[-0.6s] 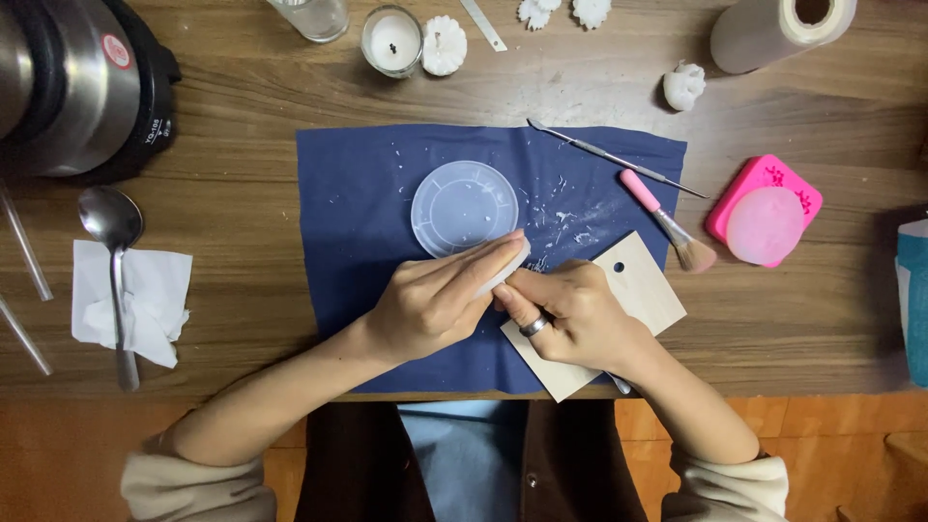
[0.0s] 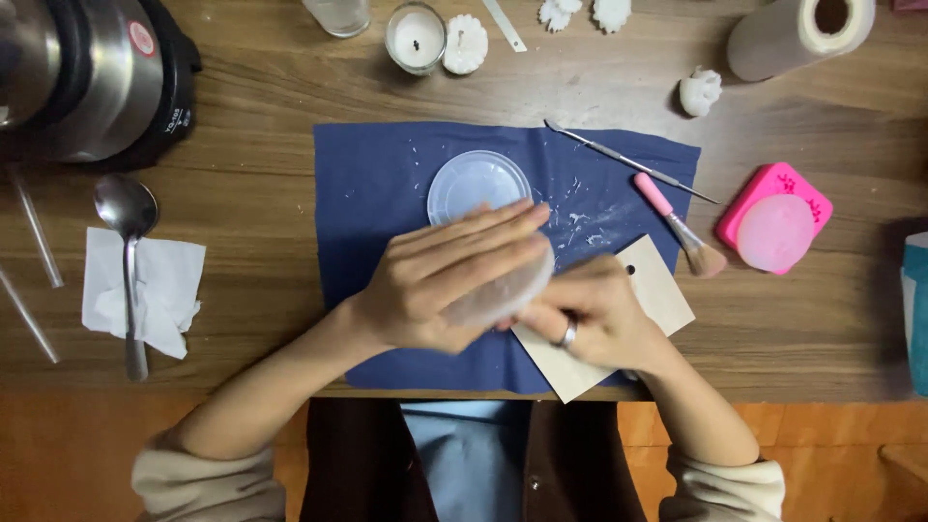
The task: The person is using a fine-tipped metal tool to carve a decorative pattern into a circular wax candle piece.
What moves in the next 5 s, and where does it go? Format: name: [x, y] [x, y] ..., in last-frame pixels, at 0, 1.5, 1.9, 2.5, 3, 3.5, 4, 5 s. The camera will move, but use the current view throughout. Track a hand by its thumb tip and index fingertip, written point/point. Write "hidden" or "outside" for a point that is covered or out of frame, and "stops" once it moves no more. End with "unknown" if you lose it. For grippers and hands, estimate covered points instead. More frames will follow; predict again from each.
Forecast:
round white wax disc: [502, 287] [508, 333] [505, 296] [488, 245] [495, 255] [498, 264] [486, 276] [485, 280]
metal carving tool with spear-shaped tip: [571, 331] hidden hidden [587, 317] [586, 325] [584, 333] [568, 342] [559, 344]
left hand: [533, 291]/[553, 246] [528, 338]/[542, 277] [542, 386]/[541, 221] [478, 271]/[547, 194] [485, 261]/[551, 218] [482, 268]/[553, 230] [489, 286]/[550, 226] [490, 301]/[538, 219]
right hand: [511, 310]/[529, 338] [562, 314]/[547, 298] [553, 289]/[545, 272] [546, 274]/[512, 258] [523, 287]/[499, 293] [523, 295]/[501, 297] [515, 301]/[494, 292] [508, 308]/[494, 278]

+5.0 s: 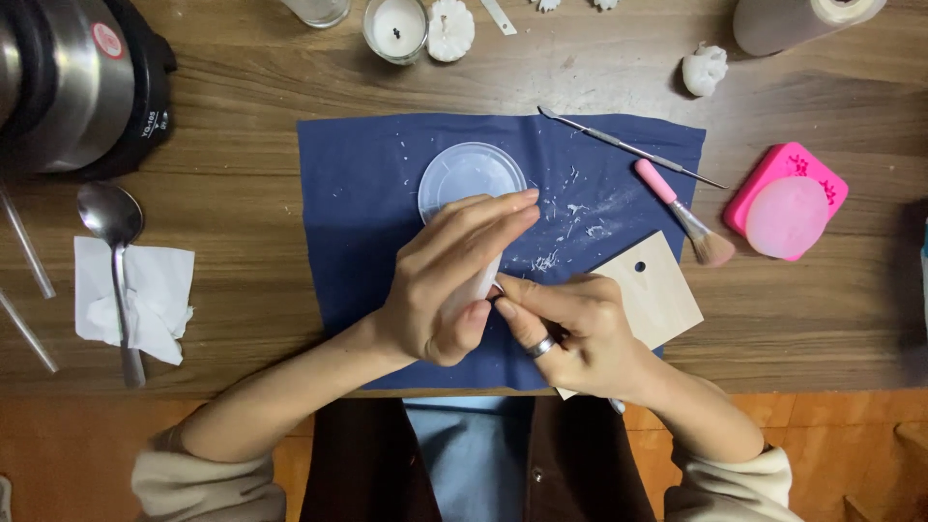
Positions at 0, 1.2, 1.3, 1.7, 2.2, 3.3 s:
round white wax disc: [476, 284] [440, 231] [439, 229] [464, 251] [501, 259] [493, 264]
metal carving tool with spear-shaped tip: [558, 345] [589, 331] [592, 330] [638, 286] [745, 236] [622, 391]
left hand: [480, 308]/[531, 218] [408, 200]/[510, 203] [404, 193]/[504, 176] [450, 221]/[472, 227] [512, 247]/[512, 263] [520, 279]/[526, 243]
right hand: [505, 309]/[490, 278] [527, 301]/[488, 240] [528, 300]/[490, 250] [602, 248]/[612, 247] [655, 244]/[614, 246] [522, 318]/[543, 307]

